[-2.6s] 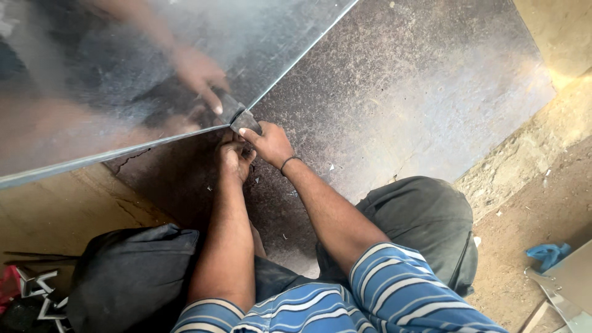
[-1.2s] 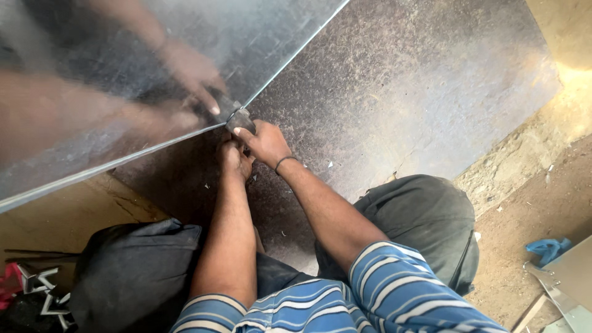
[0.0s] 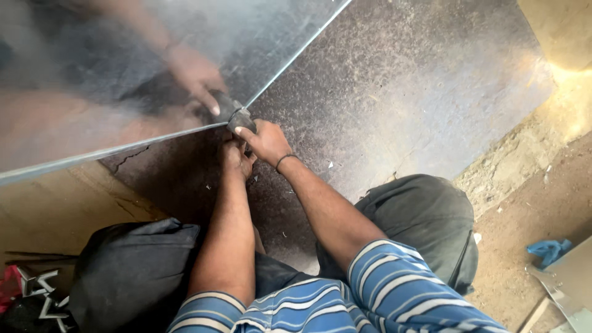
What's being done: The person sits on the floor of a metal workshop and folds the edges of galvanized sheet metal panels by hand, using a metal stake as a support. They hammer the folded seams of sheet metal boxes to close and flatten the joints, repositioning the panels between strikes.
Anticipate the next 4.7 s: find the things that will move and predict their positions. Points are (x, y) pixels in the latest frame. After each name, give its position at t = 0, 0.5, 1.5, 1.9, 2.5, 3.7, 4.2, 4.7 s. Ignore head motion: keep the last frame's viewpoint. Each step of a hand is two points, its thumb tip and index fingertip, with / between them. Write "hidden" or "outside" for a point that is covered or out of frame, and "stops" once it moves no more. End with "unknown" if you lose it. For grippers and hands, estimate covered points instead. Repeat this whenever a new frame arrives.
dark pointed metal stake: (241, 123) (238, 136) (204, 118) stops
left hand: (238, 130)/(236, 122) (224, 129)/(245, 127) (205, 115)/(203, 116) (200, 115)/(198, 112) stops
right hand: (238, 129)/(253, 133) (230, 139)/(241, 146) (221, 150)/(223, 134) (226, 146)/(226, 127) (215, 147)/(217, 123) (200, 156)/(210, 124) (205, 156)/(209, 127) (205, 156)/(210, 125)

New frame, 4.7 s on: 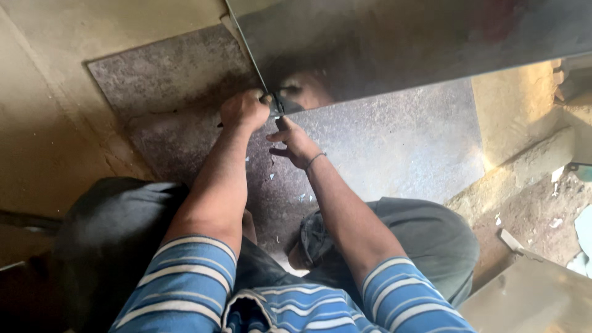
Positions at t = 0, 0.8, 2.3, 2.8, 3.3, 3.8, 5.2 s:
left hand: (268, 98)/(260, 98) (270, 95)/(261, 96) (271, 95)/(262, 95) (278, 99)/(267, 100) stops
right hand: (269, 137)/(273, 111) (270, 138)/(274, 110) (270, 140)/(276, 111) (271, 139)/(279, 114) (273, 140)/(285, 115) (272, 141)/(279, 113) (275, 141)/(280, 112)

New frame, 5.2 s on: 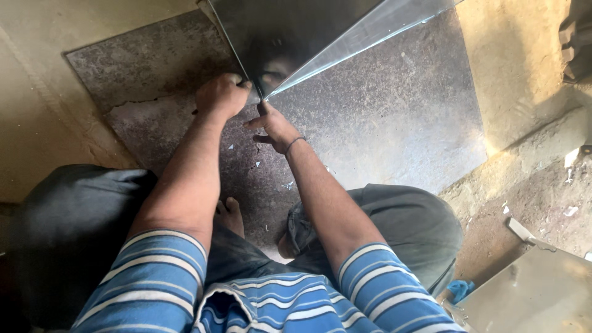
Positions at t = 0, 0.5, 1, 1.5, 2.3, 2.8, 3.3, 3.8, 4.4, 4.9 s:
dark pointed metal stake: (250, 94) (253, 93) (275, 143) (301, 110) (292, 99) stops
left hand: (251, 82)/(242, 82) (252, 84)/(243, 86) (271, 134)/(269, 135) (234, 66)/(246, 77) (231, 60)/(253, 58) (226, 67)/(250, 62) (224, 68)/(247, 65) (225, 70)/(246, 69) (229, 66)/(251, 65) (228, 66)/(250, 66)
right hand: (247, 123)/(256, 96) (246, 125)/(254, 95) (281, 108)/(269, 126) (303, 117)/(323, 101) (298, 101)/(297, 90) (302, 102)/(299, 92) stops

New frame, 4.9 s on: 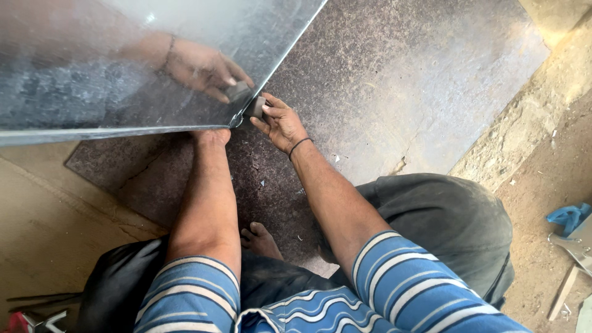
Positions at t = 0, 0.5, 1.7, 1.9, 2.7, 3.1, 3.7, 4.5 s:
dark pointed metal stake: (257, 107) (257, 108) (258, 109) (257, 109) (258, 109) (255, 112) (265, 176) (165, 226)
left hand: (181, 105)/(205, 91) (183, 102)/(206, 85) (190, 94)/(207, 80) (188, 95)/(209, 82) (188, 100)/(207, 88) (199, 80)/(209, 77) (98, 96)/(121, 91) outside
right hand: (265, 107)/(261, 94) (264, 105)/(259, 92) (267, 105)/(262, 93) (267, 105)/(262, 94) (270, 108)/(266, 97) (261, 106)/(265, 99) (253, 166)/(263, 154) (109, 126)/(124, 119)

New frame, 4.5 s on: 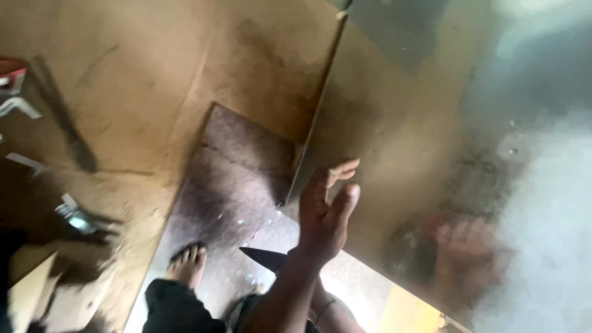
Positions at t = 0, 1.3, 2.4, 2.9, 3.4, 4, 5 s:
dark pointed metal stake: (270, 260) outside outside outside outside outside outside
left hand: (353, 183)/(351, 163) outside outside outside outside outside outside
right hand: (336, 238)/(324, 224) outside outside outside outside outside outside

